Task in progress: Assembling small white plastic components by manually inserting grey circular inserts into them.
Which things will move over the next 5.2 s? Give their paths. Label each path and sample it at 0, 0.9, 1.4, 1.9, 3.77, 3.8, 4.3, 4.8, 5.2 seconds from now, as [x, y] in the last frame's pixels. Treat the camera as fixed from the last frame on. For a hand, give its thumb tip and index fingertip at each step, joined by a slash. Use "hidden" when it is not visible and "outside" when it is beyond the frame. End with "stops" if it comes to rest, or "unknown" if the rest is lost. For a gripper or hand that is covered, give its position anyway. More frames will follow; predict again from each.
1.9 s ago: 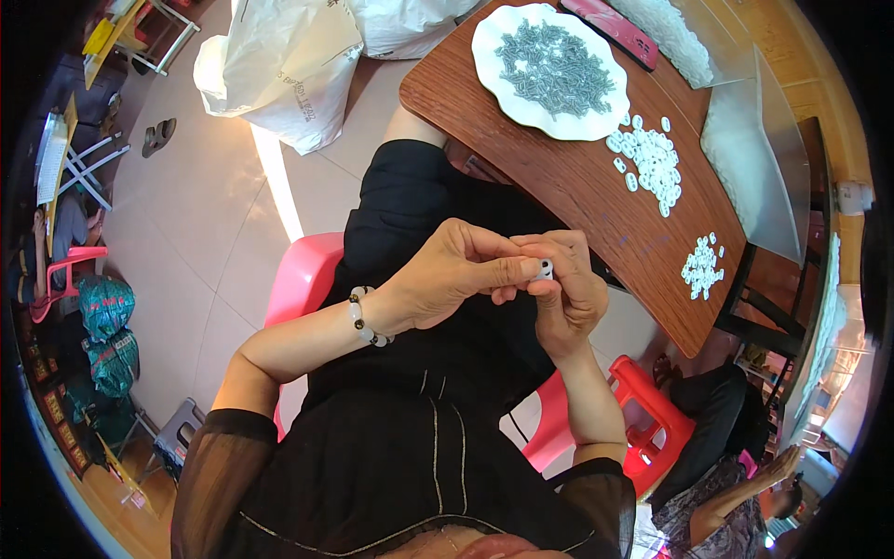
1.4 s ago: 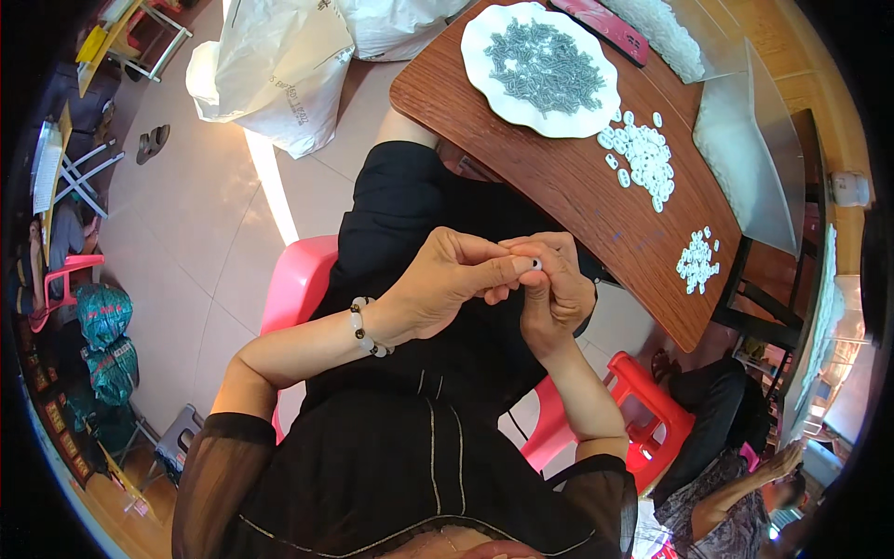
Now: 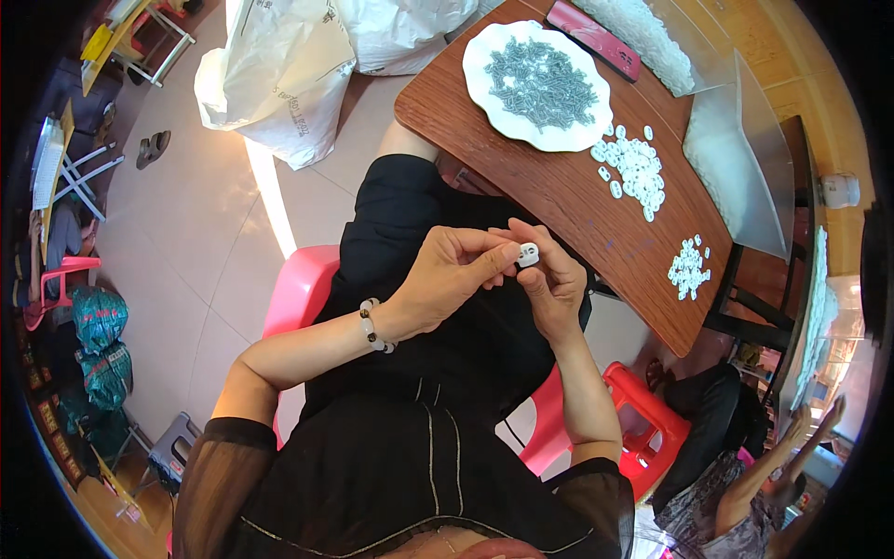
white plastic cord lock assembly: [527, 254] [581, 228] [578, 231] [664, 204] hidden hidden hidden hidden hidden
white oval plastic shell: [598, 154] [598, 154] [598, 154] [598, 154] [591, 158] [591, 157] [585, 174] [572, 219] [560, 215]
left hand: [512, 250]/[523, 256] [573, 221]/[576, 234] [569, 221]/[572, 238] [560, 216]/[566, 234] [555, 217]/[560, 225] [555, 217]/[560, 225] [556, 201]/[562, 211] [564, 216]/[563, 225] [557, 217]/[566, 215]
right hand: [524, 276]/[513, 225] [572, 240]/[574, 200] [570, 241]/[566, 205] [660, 200]/[656, 178] [597, 171]/[605, 156] [597, 171]/[604, 157] [593, 181]/[593, 178] [576, 229]/[580, 220] [572, 233]/[579, 222]

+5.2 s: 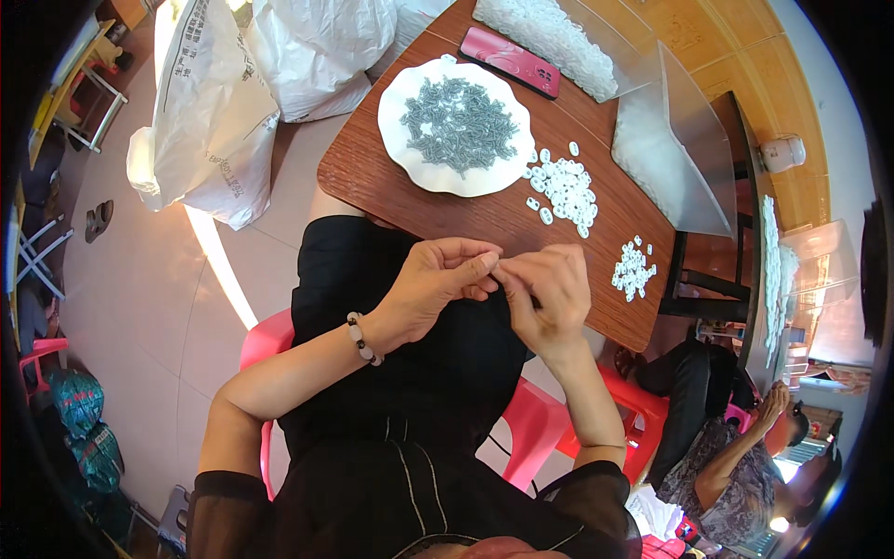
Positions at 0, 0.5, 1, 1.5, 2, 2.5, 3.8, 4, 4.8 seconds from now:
white oval plastic shell: [492, 260] [477, 256] [477, 243] [474, 247] hidden hidden hidden hidden hidden
left hand: [490, 259]/[499, 253] [478, 249]/[491, 239] [478, 240]/[489, 227] [477, 238]/[492, 230] [471, 218]/[484, 209] [477, 213]/[488, 207] [469, 215]/[482, 212] [468, 217]/[479, 214] [459, 207]/[471, 206]
right hand: [507, 272]/[511, 262] [542, 211]/[546, 201] [551, 191]/[551, 190] [526, 206]/[515, 205] [512, 188]/[509, 180] [502, 126]/[500, 115] [474, 134]/[480, 133] [476, 136]/[481, 133] [487, 125]/[487, 129]

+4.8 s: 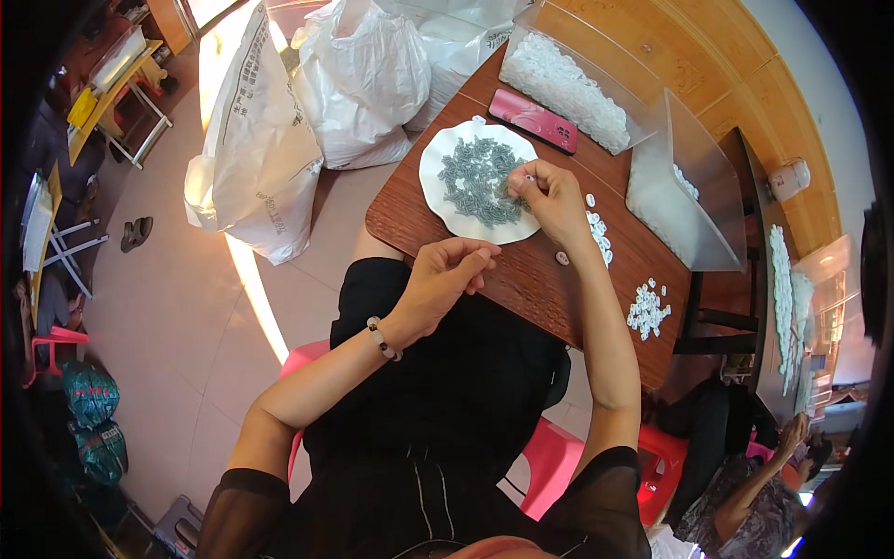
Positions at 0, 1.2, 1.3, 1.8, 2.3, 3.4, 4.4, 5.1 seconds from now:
small grey metal spring: hidden [506, 185] [506, 187] hidden hidden [504, 298] hidden [511, 289]
left hand: [487, 252]/[498, 252] [504, 190]/[504, 194] [501, 190]/[499, 195] [497, 187]/[498, 196] [492, 183]/[493, 201] [510, 294]/[509, 309] [502, 286]/[503, 295] [505, 287]/[505, 293]
right hand: [512, 181]/[512, 183] [516, 179]/[508, 184] [515, 181]/[509, 188] [512, 180]/[513, 185] [510, 178]/[506, 188] [509, 296]/[512, 297] [525, 297]/[521, 288] [530, 297]/[525, 286]

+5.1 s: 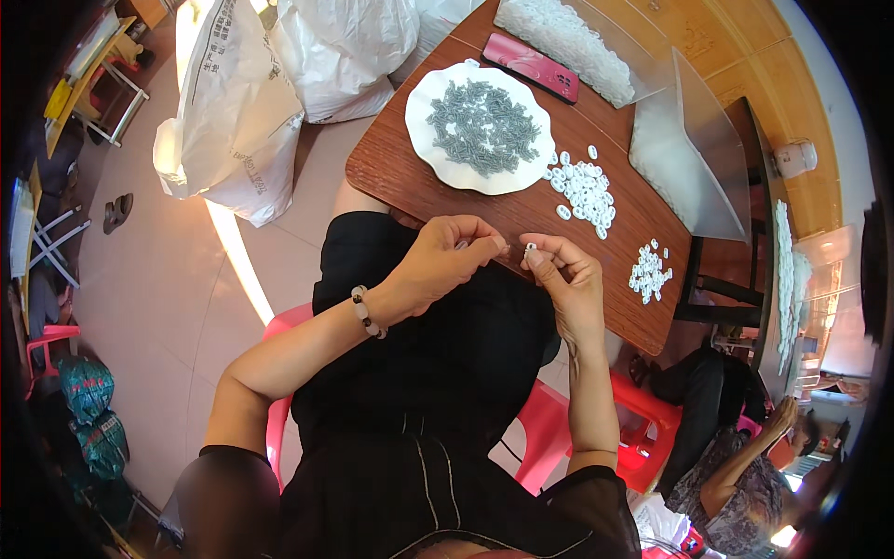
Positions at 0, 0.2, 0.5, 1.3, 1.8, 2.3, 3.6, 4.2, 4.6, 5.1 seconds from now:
small white plastic plunger: [531, 249] [530, 251] [532, 254] [522, 253] [517, 255] stops
right hand: [530, 255]/[524, 243] [527, 256]/[523, 248] [525, 258]/[522, 251] [526, 258]/[521, 264] [521, 261]/[520, 266] [521, 262]/[522, 265] [519, 265]/[521, 267] stops

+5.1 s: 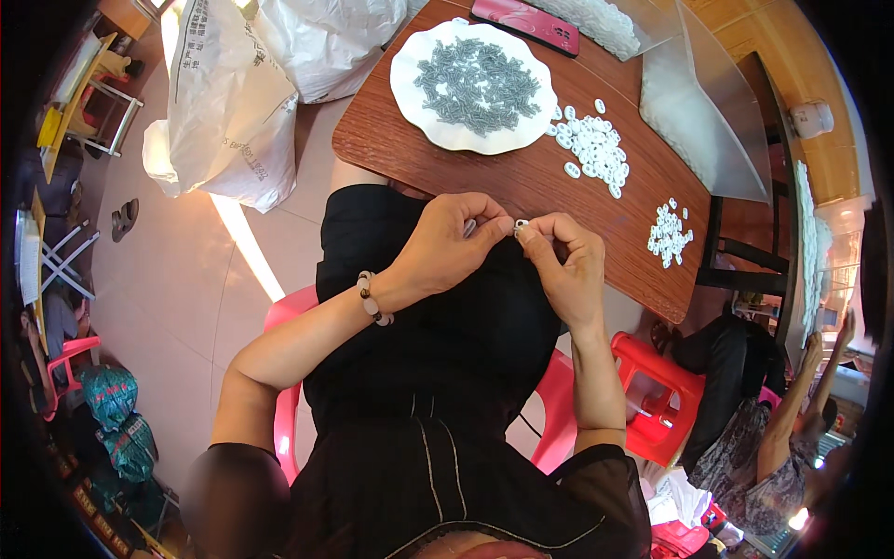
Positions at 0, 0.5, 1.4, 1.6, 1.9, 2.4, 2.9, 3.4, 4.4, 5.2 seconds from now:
white oval plastic shell: [469, 225] [468, 227] [467, 225] [467, 224] [467, 225] [469, 227] [488, 235] [510, 245] hidden [512, 215]
small white plastic plunger: [521, 225] [520, 226] [526, 221] [527, 222] [524, 223] [520, 226] [530, 220] [534, 216] [547, 231] [541, 226]
small grey metal spring: hidden hidden [515, 220] [516, 220] [516, 223] [518, 221] [519, 219] [525, 221] [537, 223] [528, 224]
left hand: [508, 225]/[500, 232] [509, 225]/[501, 234] [506, 208]/[510, 230] [508, 210]/[508, 227] [509, 222]/[506, 228] [508, 224]/[501, 232] [502, 207]/[508, 223] [508, 227]/[534, 216] [527, 251]/[543, 258] [506, 209]/[519, 216]
right hand: [524, 233]/[525, 235] [523, 233]/[524, 237] [529, 228]/[525, 235] [529, 227]/[525, 235] [528, 229]/[525, 237] [522, 234]/[524, 239] [532, 227]/[528, 235] [535, 224]/[536, 222] [542, 232]/[546, 232] [540, 233]/[543, 240]

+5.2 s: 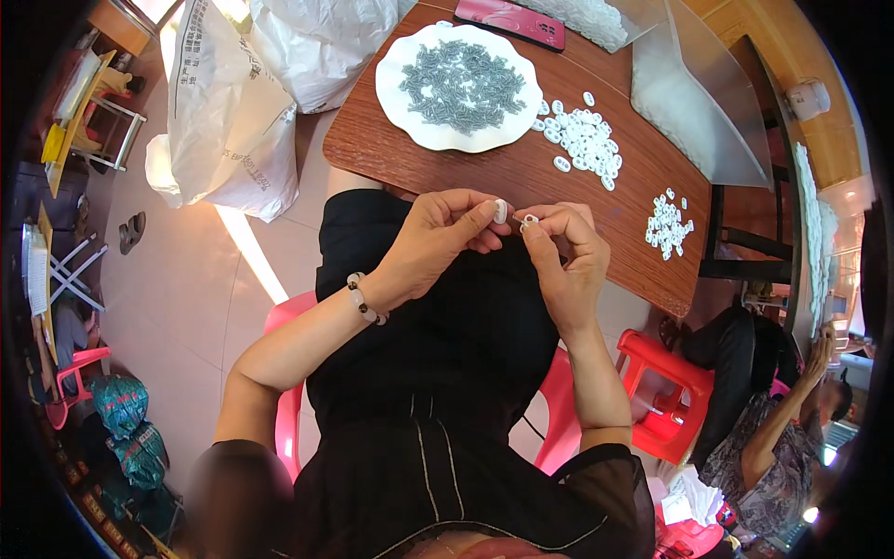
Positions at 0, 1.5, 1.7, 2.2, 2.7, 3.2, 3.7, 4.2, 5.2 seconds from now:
white oval plastic shell: [500, 211] [504, 223] [506, 224] [511, 235] [516, 232] [514, 233] [517, 238] [517, 245] [518, 252]
small white plastic plunger: [529, 221] [511, 218] [513, 228] [519, 241] [522, 238] [520, 241] [520, 245] [519, 252] hidden
left hand: [493, 205]/[509, 212] [502, 218]/[509, 220] [502, 217]/[507, 222] [508, 225]/[514, 238] [507, 221]/[516, 243] [508, 226]/[512, 248] [510, 230]/[511, 257] [513, 241]/[508, 264] [515, 245]/[514, 266]
right hand: [529, 227]/[532, 235] [512, 232]/[521, 235] [505, 242]/[520, 236] [509, 257]/[502, 209] [517, 255]/[509, 211] [508, 257]/[501, 212] [505, 262]/[505, 213] [507, 267]/[496, 219] [504, 269]/[501, 229]

